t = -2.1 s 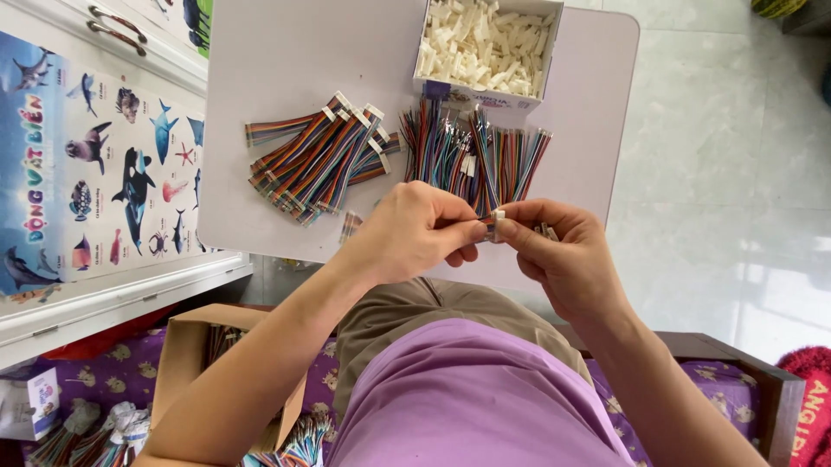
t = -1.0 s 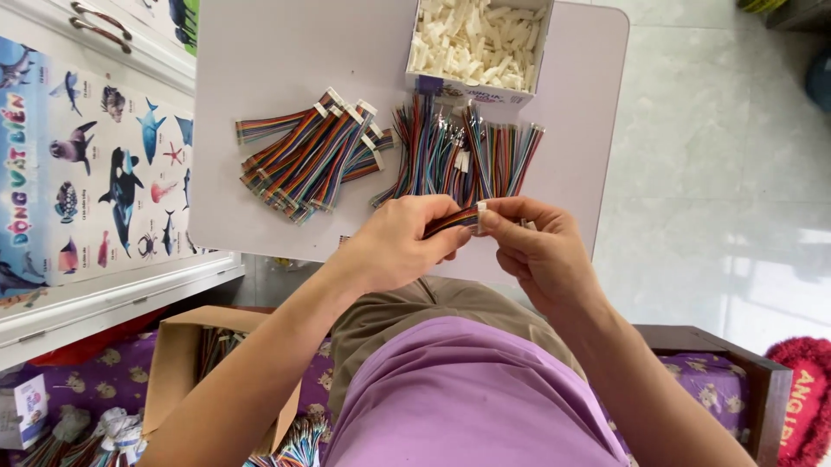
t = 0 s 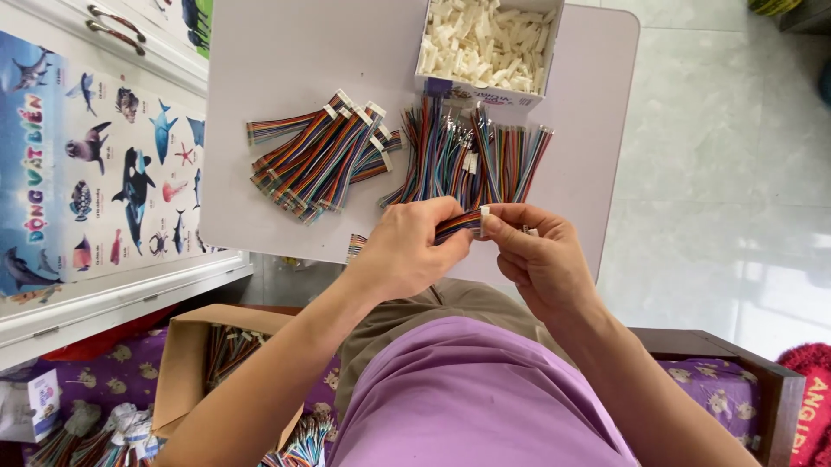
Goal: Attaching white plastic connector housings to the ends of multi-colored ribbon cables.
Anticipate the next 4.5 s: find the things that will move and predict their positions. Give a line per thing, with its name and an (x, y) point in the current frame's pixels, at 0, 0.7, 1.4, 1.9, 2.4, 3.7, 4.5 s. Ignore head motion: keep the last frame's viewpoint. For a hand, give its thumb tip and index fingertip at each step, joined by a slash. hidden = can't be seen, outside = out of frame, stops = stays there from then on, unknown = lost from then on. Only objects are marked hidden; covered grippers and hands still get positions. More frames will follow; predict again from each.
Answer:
rainbow ribbon cable: (439, 230) (416, 241) (339, 157) stops
rainbow ribbon cable: hidden hidden hidden hidden hidden (468, 197) (480, 277)
white connector housing: (484, 221) (476, 235) (384, 129) stops
handful of white connector housings: (530, 231) (523, 237) hidden hidden hidden (537, 269) hidden
left hand: (469, 235)/(455, 233) (465, 226)/(457, 228) (482, 195)/(488, 166) (483, 219)/(491, 213) (500, 204)/(521, 187) (486, 216)/(497, 212) (515, 229)/(528, 232)

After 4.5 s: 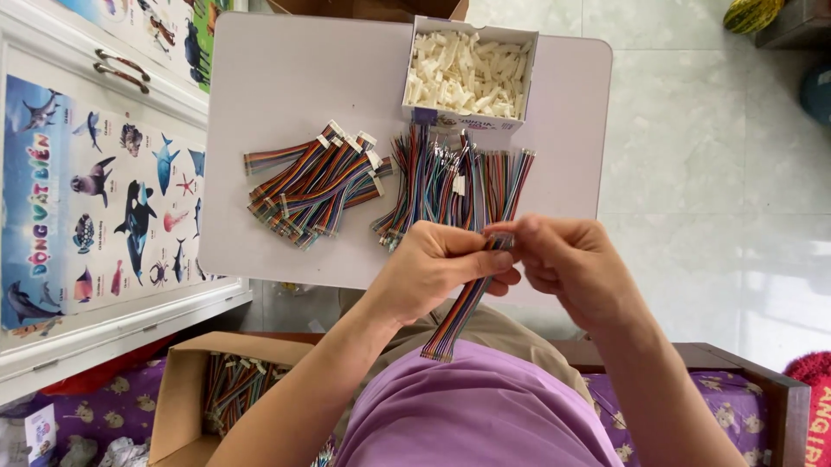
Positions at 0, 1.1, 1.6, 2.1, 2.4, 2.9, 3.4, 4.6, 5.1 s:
rainbow ribbon cable: (467, 296) (429, 302) (430, 300) (436, 302) (423, 301) (417, 298) (414, 296) (461, 262) (450, 261)
white connector housing: hidden hidden hidden (474, 262) (492, 267) (493, 274) (492, 276) (484, 263) (468, 255)
left hand: (497, 249)/(510, 252) (474, 267)/(487, 273) (469, 271)/(482, 274) (479, 285)/(487, 291) (479, 286)/(480, 296) (477, 285)/(474, 296) (476, 285)/(474, 293) (476, 277)/(472, 291) (456, 260)/(458, 275)
right hand: (519, 230)/(492, 240) (497, 235)/(477, 226) (498, 253)/(485, 246) (491, 259)/(476, 256) (506, 271)/(490, 267) (508, 271)/(493, 265) (509, 273)/(495, 267) (490, 269)/(480, 263) (474, 261)/(467, 256)

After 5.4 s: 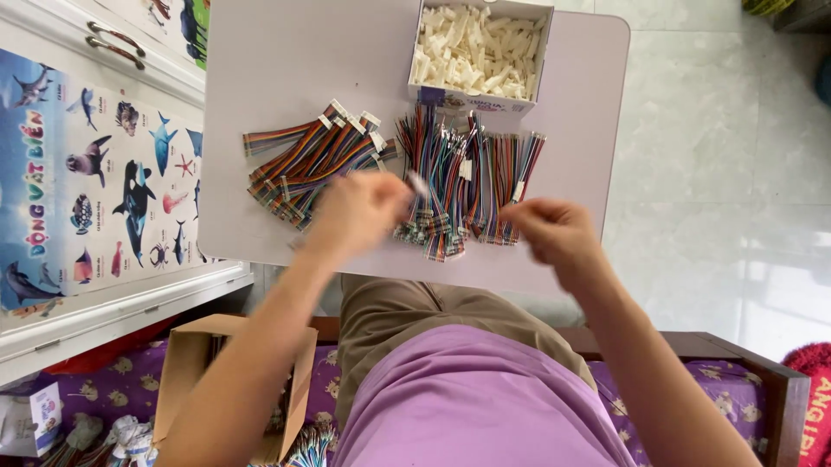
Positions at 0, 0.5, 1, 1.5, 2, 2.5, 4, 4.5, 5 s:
rainbow ribbon cable: (357, 214) (284, 157) stops
rainbow ribbon cable: hidden (521, 174) (523, 189) (499, 169) (484, 176) (466, 204) (439, 288) (441, 287) (423, 287)
white connector housing: (418, 185) (333, 144) stops
white connector housing: hidden hidden hidden hidden hidden hidden hidden (476, 228) (487, 244)
handful of white connector housings: hidden hidden hidden hidden hidden hidden (509, 237) (505, 263) (537, 270)
left hand: (393, 190)/(400, 197) (494, 234)/(501, 216) (439, 173)/(442, 171) (475, 221)/(473, 211) (503, 227)/(511, 227) (451, 146)/(467, 157) (480, 250)/(492, 259) (482, 255)/(492, 262) (478, 264)/(481, 275)
right hand: (514, 214)/(508, 218) (508, 196)/(528, 193) (531, 177)/(526, 190) (506, 231)/(494, 249) (504, 247)/(490, 266) (501, 276)/(481, 284) (512, 207)/(488, 195) (491, 221)/(480, 215) (503, 243)/(488, 247)

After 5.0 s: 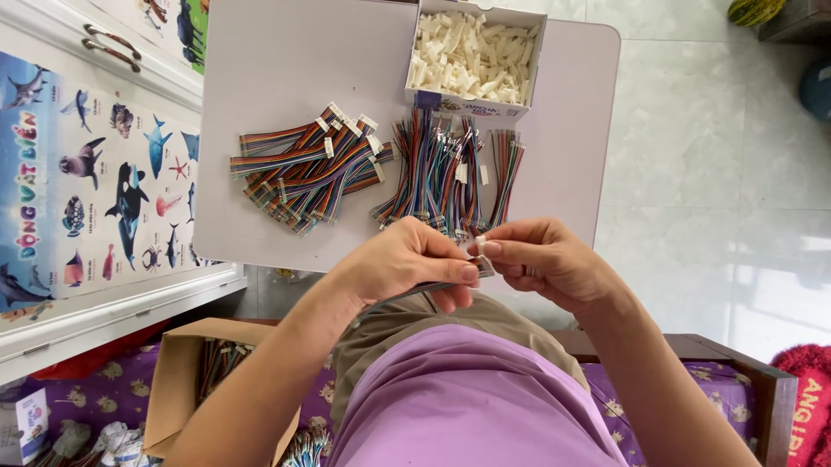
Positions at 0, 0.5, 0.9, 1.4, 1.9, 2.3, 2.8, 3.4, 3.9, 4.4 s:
rainbow ribbon cable: (418, 288) (411, 277) (409, 274) (407, 276) (407, 277) (405, 276) (429, 270) (424, 272) (423, 270) (418, 279)
white connector housing: (480, 245) (487, 253) (485, 250) (485, 254) (481, 251) (479, 251) (477, 243) (477, 255) (477, 253) (472, 260)
left hand: (473, 264)/(475, 275) (472, 258)/(468, 276) (470, 257)/(465, 272) (468, 264)/(465, 277) (470, 264)/(471, 273) (468, 262)/(467, 268) (471, 259)/(469, 268) (462, 261)/(457, 272) (464, 254)/(463, 265) (454, 268)/(446, 279)
right hand: (496, 245)/(482, 248) (502, 246)/(481, 241) (499, 246)/(481, 240) (499, 248)/(481, 242) (496, 247)/(479, 241) (487, 251)/(475, 245) (483, 250)/(474, 245) (487, 253)/(476, 249) (485, 252)/(475, 248) (480, 257)/(466, 253)

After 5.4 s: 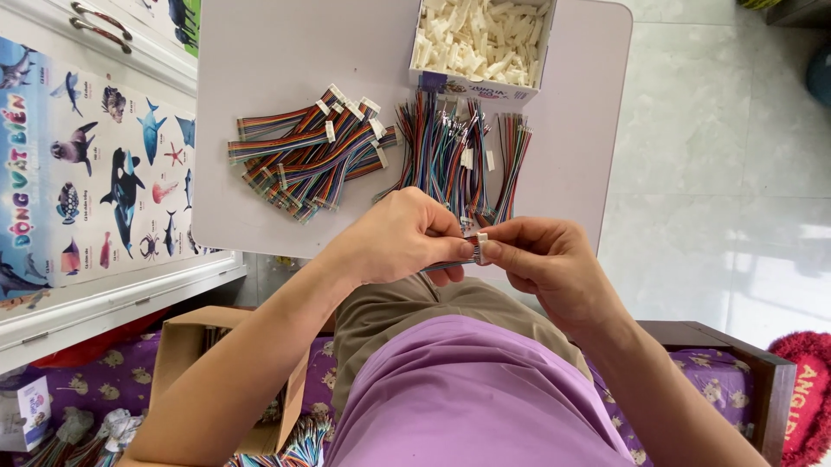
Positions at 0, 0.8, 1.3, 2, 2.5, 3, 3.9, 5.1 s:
rainbow ribbon cable: (435, 266) (456, 259) (443, 234) (431, 228) (431, 231) (435, 238) (436, 234) (417, 233)
white connector housing: (482, 248) (477, 252) (495, 228) (498, 220) (498, 226) (494, 230) stops
left hand: (471, 252)/(464, 264) (453, 250)/(453, 259) (466, 250)/(452, 232) (463, 222)/(461, 215) (459, 227)/(460, 221) (466, 230)/(456, 228) (476, 226)/(468, 225) (474, 227)/(464, 230)
right hand: (491, 249)/(478, 244) (486, 248)/(473, 243) (502, 221)/(488, 222) (504, 215)/(488, 215) (509, 221)/(491, 220) (505, 223)/(487, 223) (504, 224)/(489, 223) (497, 225)/(490, 223)

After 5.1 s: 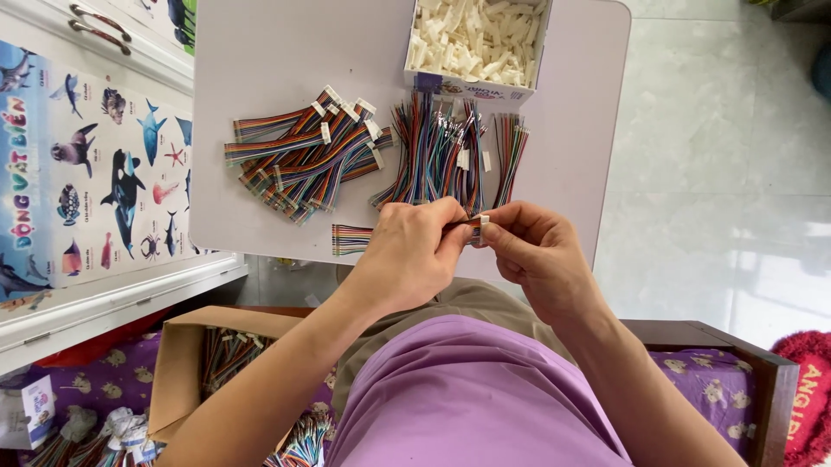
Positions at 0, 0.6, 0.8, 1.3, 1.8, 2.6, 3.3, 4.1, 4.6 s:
rainbow ribbon cable: (409, 235) (418, 240) (416, 239) (329, 148) stops
rainbow ribbon cable: (508, 162) (508, 162) (508, 162) (520, 171) (494, 162) (454, 247) (450, 279) (438, 260) (438, 288)
white connector housing: (483, 230) (477, 227) (476, 230) (371, 118) stops
handful of white connector housings: hidden hidden hidden hidden (528, 275) (534, 264) (541, 252) (517, 233) (512, 262)
left hand: (469, 228)/(459, 231) (466, 231)/(452, 236) (454, 223)/(445, 227) (437, 171)/(429, 152) (502, 203)/(501, 208) (470, 182)/(486, 179) (488, 230)/(500, 231) (472, 211)/(486, 212) (481, 257)/(491, 260)
right hand: (492, 226)/(486, 224) (487, 223)/(480, 224) (490, 218)/(481, 217) (496, 226)/(517, 230) (518, 229)/(487, 237) (505, 247)/(482, 249) (518, 188)/(486, 217) (522, 203)/(496, 189) (505, 236)/(489, 221)

